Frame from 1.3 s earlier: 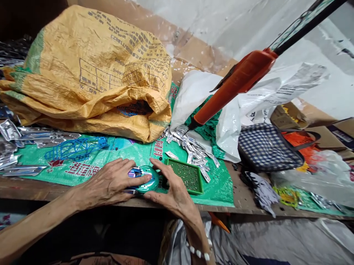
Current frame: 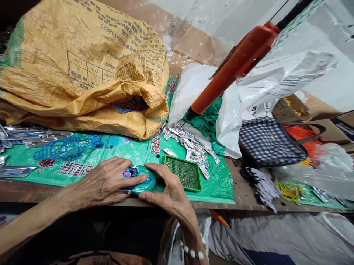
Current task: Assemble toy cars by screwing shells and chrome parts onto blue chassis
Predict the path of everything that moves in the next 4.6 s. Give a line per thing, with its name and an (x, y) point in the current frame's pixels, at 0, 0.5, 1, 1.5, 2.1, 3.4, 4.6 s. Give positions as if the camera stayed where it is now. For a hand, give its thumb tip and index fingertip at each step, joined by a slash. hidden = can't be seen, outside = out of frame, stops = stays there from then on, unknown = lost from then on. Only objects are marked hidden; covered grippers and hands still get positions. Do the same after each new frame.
blue and purple toy car body: (126, 177) (125, 177) (121, 211) (126, 229) (133, 173) (137, 173) (138, 174)
green toy car front shell: (145, 180) (146, 179) (150, 176) (151, 192) (151, 173) (155, 175) (156, 175)
orange electric screwdriver: (233, 69) (233, 69) (233, 69) (233, 69) (233, 69) (244, 122) (283, 105)
left hand: (125, 186)/(146, 177) (128, 185)/(146, 176) (126, 187)/(139, 193) (129, 211)/(148, 190) (138, 181)/(154, 171) stops
right hand: (138, 197)/(143, 165) (141, 195)/(149, 164) (149, 189)/(153, 171) (149, 199)/(153, 198) (200, 149)/(199, 145) (191, 134)/(201, 118) (202, 131)/(202, 121)

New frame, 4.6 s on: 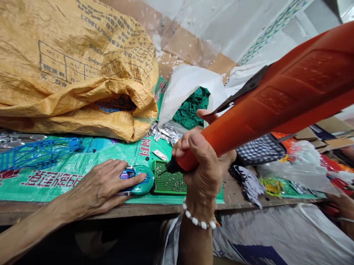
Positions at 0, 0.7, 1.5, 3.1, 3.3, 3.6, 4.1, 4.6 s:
orange electric screwdriver: (271, 103) (246, 102) (251, 125) (250, 117) (246, 110) (216, 94) (210, 94) (209, 100)
right hand: (188, 132)/(189, 121) (164, 137)/(172, 140) (183, 143)/(181, 150) (181, 138)/(188, 136) (192, 123)/(193, 125) (158, 119)/(164, 123) (153, 124)/(157, 132) (149, 129)/(157, 133)

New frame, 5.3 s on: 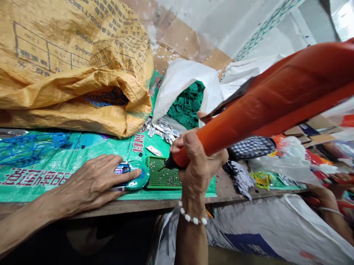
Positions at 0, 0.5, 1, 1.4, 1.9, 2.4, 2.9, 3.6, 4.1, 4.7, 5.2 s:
orange electric screwdriver: (265, 105) (247, 126) (233, 124) (236, 130) (202, 118) (205, 124) (256, 126) (256, 131) (237, 129) (230, 127) (235, 129)
left hand: (122, 183)/(140, 172) (122, 182)/(140, 171) (121, 183)/(140, 172) (122, 184)/(140, 171) (124, 186)/(141, 171) (121, 179)/(140, 170) (122, 183)/(140, 171) (125, 186)/(139, 171) (126, 186)/(139, 171) (119, 175)/(140, 172) (119, 179)/(133, 174)
right hand: (187, 130)/(186, 135) (166, 152)/(170, 157) (161, 149)/(164, 156) (185, 137)/(196, 126) (151, 137)/(166, 120) (140, 154)/(144, 151) (171, 146)/(177, 145) (168, 154)/(172, 162) (163, 151)/(167, 158) (165, 146)/(169, 159) (165, 148)/(170, 154)

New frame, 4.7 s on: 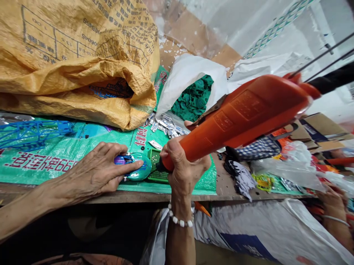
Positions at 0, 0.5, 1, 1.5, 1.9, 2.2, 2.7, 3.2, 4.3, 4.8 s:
blue and purple toy car body: (121, 165) (118, 165) (116, 166) (113, 168) (111, 168) (108, 169) (110, 169) stops
green toy car front shell: (142, 166) (141, 165) (139, 165) (134, 166) (132, 167) stops
orange electric screwdriver: (239, 119) (244, 122) (234, 124) (256, 115) hidden hidden hidden hidden hidden (137, 80)
left hand: (120, 166)/(142, 164) (120, 170)/(134, 165) (110, 173)/(123, 168) (113, 172)/(122, 167) (114, 175)/(121, 157) (113, 174)/(120, 157) (114, 174)/(120, 162) (115, 175)/(121, 161) (115, 174)/(121, 166) (115, 174)/(120, 166)
right hand: (169, 137)/(172, 151) (169, 139)/(173, 146) (167, 137)/(175, 142) (193, 122)/(212, 101) (117, 91)/(139, 71) (122, 89)/(143, 64) (115, 94)/(140, 72) (105, 97)/(128, 78) (99, 102)/(123, 76) (103, 103)/(121, 68)

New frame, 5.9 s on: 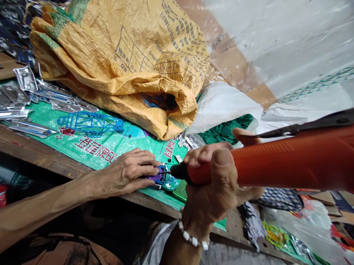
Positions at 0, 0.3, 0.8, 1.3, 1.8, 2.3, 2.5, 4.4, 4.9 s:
blue and purple toy car body: (154, 174) (154, 174) (154, 174) (155, 176) (157, 176) (156, 175) (157, 175) (148, 165) (144, 167)
green toy car front shell: (172, 180) (172, 181) (173, 182) (174, 180) (175, 179) (175, 178) (175, 178) (170, 164) (167, 167)
orange electric screwdriver: (277, 160) (278, 160) (301, 172) (305, 176) (297, 175) (285, 177) (285, 179) (327, 181) (298, 165)
left hand: (155, 181)/(161, 176) (155, 181)/(161, 176) (158, 181)/(161, 176) (159, 183)/(159, 175) (160, 181)/(161, 175) (160, 182)/(162, 175) (159, 181)/(163, 174) (147, 170)/(162, 168) (139, 169)/(157, 167)
right hand: (212, 145)/(242, 128) (206, 143)/(232, 133) (203, 143)/(230, 146) (206, 141)/(242, 145) (214, 143)/(252, 143) (219, 144)/(240, 147) (225, 147)/(242, 146) (236, 161)/(246, 158) (225, 154)/(233, 152)

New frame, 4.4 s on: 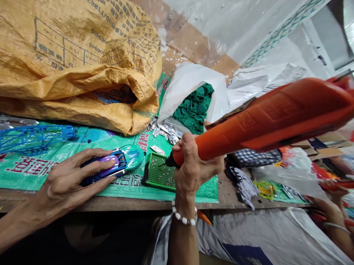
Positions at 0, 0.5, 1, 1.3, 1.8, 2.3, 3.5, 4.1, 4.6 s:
orange electric screwdriver: (263, 121) (239, 115) (233, 118) (249, 109) (231, 112) (222, 113) (229, 116) (231, 116) (235, 115)
right hand: (185, 131)/(201, 126) (174, 128)/(189, 124) (173, 127)/(189, 122) (180, 121)/(201, 114) (175, 120)/(196, 114) (168, 124)/(190, 117) (170, 125)/(191, 118) stops

